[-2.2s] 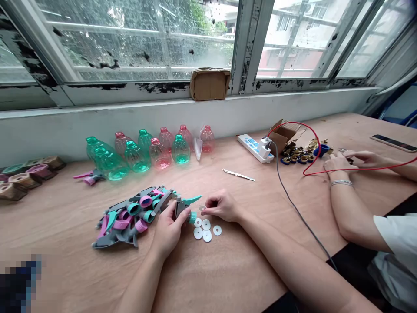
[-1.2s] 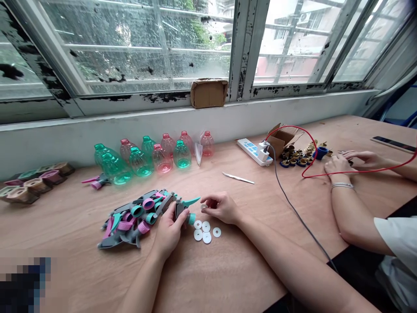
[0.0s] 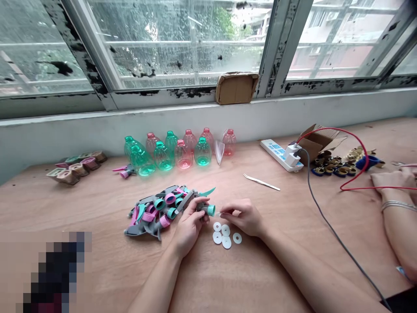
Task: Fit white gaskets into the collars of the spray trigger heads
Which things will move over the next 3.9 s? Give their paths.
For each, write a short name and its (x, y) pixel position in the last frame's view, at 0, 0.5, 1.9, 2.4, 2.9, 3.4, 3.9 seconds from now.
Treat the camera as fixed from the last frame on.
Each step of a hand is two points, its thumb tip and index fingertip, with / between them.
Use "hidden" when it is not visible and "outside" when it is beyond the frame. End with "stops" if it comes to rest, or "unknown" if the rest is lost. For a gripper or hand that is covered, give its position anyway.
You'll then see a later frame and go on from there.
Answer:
gray and teal spray trigger head: (203, 204) (208, 208) (209, 208) (211, 209) (219, 200) (237, 183) (237, 183)
gray and teal spray trigger head: (184, 201) (184, 201) (184, 201) (184, 201) (184, 201) (190, 198) (203, 201)
left hand: (206, 211)/(208, 199) (212, 220)/(212, 203) (216, 217)/(212, 203) (217, 219)/(214, 206) (212, 211)/(204, 194) (196, 206)/(197, 194) (203, 207)/(198, 192)
right hand: (221, 215)/(220, 215) (220, 215)/(222, 217) (222, 213)/(217, 213) (222, 213)/(219, 216) (228, 210)/(225, 201) (233, 206)/(232, 209) (228, 233)/(225, 231)

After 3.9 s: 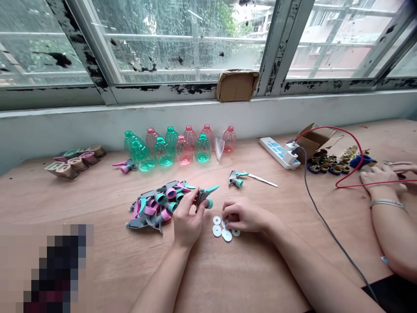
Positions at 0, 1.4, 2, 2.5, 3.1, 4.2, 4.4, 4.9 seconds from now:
gray and teal spray trigger head: (203, 197) (208, 195) stops
white ring gasket: (225, 223) (222, 204) (220, 203) hidden hidden hidden hidden hidden
left hand: (203, 202)/(199, 187) (206, 198)/(200, 186) (209, 201)/(213, 195) (210, 200)/(213, 195) (211, 201)/(214, 195) (210, 200)/(214, 195) (210, 200)/(214, 195) (212, 202)/(218, 197)
right hand: (227, 227)/(224, 225) (223, 206)/(222, 203) (222, 206)/(220, 203) (223, 206)/(218, 203) (222, 205)/(218, 202) (222, 204)/(218, 203) (222, 203)/(219, 202) (221, 201)/(218, 199)

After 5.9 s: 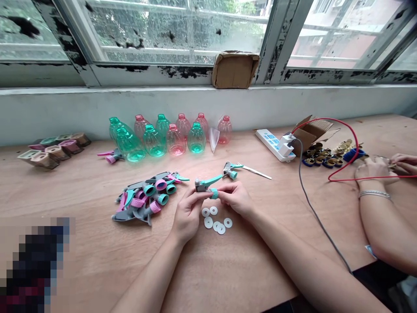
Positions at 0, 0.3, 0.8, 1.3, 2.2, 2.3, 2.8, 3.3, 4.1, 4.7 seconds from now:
gray and teal spray trigger head: (204, 188) (205, 189) (203, 190) (218, 178) (215, 175) stops
gray and teal spray trigger head: (175, 180) (175, 180) (175, 180) (175, 180) (178, 180) (179, 181) (181, 180) (192, 190) (202, 191) (202, 194)
white ring gasket: (214, 210) (214, 210) (214, 210) (214, 210) (214, 210) (214, 210) (214, 208) (214, 202) (215, 201) (208, 201)
left hand: (205, 197)/(214, 194) (205, 198)/(216, 197) (202, 195)/(195, 177) (190, 194)/(185, 183) (184, 192)/(184, 179) (187, 193)/(188, 179) (182, 196)/(188, 183) (194, 197)/(200, 189) (203, 200)/(207, 189) (204, 205)/(210, 197)
right hand: (212, 193)/(211, 194) (213, 194)/(212, 196) (212, 205)/(208, 192) (217, 186)/(221, 178) (217, 214)/(213, 210) (218, 213)/(214, 210) (215, 208)/(213, 209) (213, 202)/(213, 202) (213, 203)/(214, 199) (212, 203)/(208, 201)

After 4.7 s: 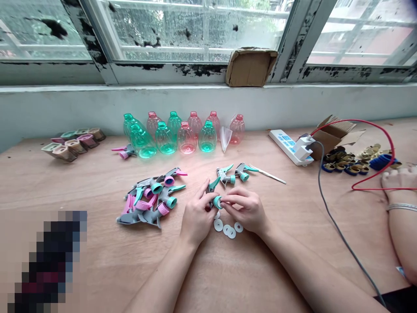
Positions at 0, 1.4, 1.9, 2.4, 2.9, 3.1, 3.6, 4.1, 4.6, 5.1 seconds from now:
gray and teal spray trigger head: (212, 194) (209, 192) (209, 193) (210, 192) (210, 191) (209, 192) (209, 191) (211, 193) (235, 175) (233, 170)
left hand: (215, 205)/(221, 197) (214, 203)/(220, 195) (213, 202)/(219, 194) (214, 201)/(218, 193) (214, 202)/(218, 193) (214, 201)/(218, 193) (215, 201)/(218, 194) (211, 202)/(216, 193) (219, 204)/(219, 191) (204, 196)/(202, 181)
right hand: (224, 203)/(219, 201) (223, 203)/(218, 202) (222, 202)/(217, 201) (222, 202)/(218, 202) (221, 201)/(219, 203) (222, 201)/(218, 201) (223, 202)/(219, 201) (218, 209)/(218, 193) (238, 177)/(243, 173) (227, 206)/(230, 207)

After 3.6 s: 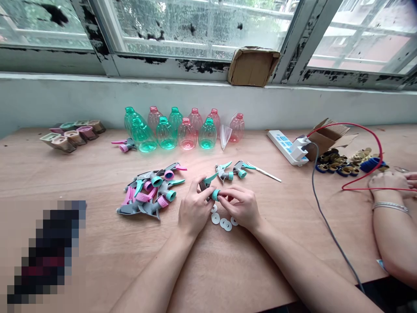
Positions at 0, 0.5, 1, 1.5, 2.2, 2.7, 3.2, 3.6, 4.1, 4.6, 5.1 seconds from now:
gray and teal spray trigger head: (208, 187) (209, 188) (233, 173) (232, 167) stops
gray and pink spray trigger head: (171, 170) (171, 170) (171, 170) (171, 170) (183, 167) (202, 180) (194, 178) (199, 181) (195, 181) (215, 184) (215, 187)
gray and teal spray trigger head: (167, 190) (167, 190) (167, 190) (167, 190) (167, 194) (167, 197) (165, 201) stops
white ring gasket: (214, 209) (214, 209) (214, 209) (214, 209) (214, 209) (214, 209) (216, 208) (219, 208) (219, 202) (225, 194) (224, 195)
left hand: (213, 196)/(216, 190) (209, 197)/(214, 189) (217, 200)/(217, 187) (202, 191)/(201, 177) (194, 188)/(188, 171) (198, 190)/(203, 180) (192, 185)/(193, 183) (204, 189)/(205, 187) (197, 195)/(200, 188) (216, 193)/(219, 188) (217, 196)/(219, 191)
right hand: (220, 198)/(216, 196) (216, 204)/(216, 189) (236, 174)/(240, 171) (224, 202)/(227, 203) (218, 208)/(221, 210) (221, 207)/(211, 206) (217, 210)/(213, 206) (218, 206)/(218, 207) (218, 203)/(218, 204) (223, 193)/(224, 196) (222, 196)/(223, 196)

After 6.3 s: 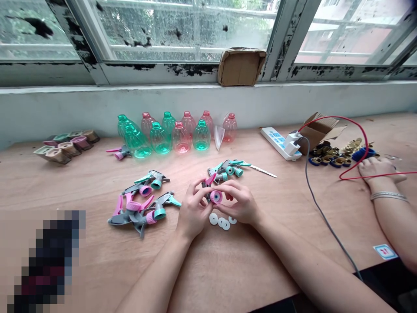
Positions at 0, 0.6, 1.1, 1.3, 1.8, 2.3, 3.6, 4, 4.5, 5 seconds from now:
gray and pink spray trigger head: (212, 190) (223, 175) (215, 195) (212, 187) (206, 178) stops
gray and teal spray trigger head: (162, 204) (162, 204) (162, 204) (162, 204) (162, 204) (164, 206) (176, 197) (189, 198) (195, 202) (195, 188)
left hand: (214, 200)/(216, 191) (214, 200)/(214, 189) (211, 202)/(216, 202) (208, 199)/(215, 193) (199, 195)/(201, 194) (200, 195)/(197, 191) (195, 196)/(193, 195) (189, 192)/(190, 185) (191, 203)/(193, 192) (191, 189)/(190, 185)
right hand: (215, 205)/(213, 191) (223, 180)/(227, 172) (222, 206)/(226, 209) (221, 206)/(215, 201) (216, 224)/(212, 221) (215, 214)/(212, 216) (214, 208)/(212, 211) stops

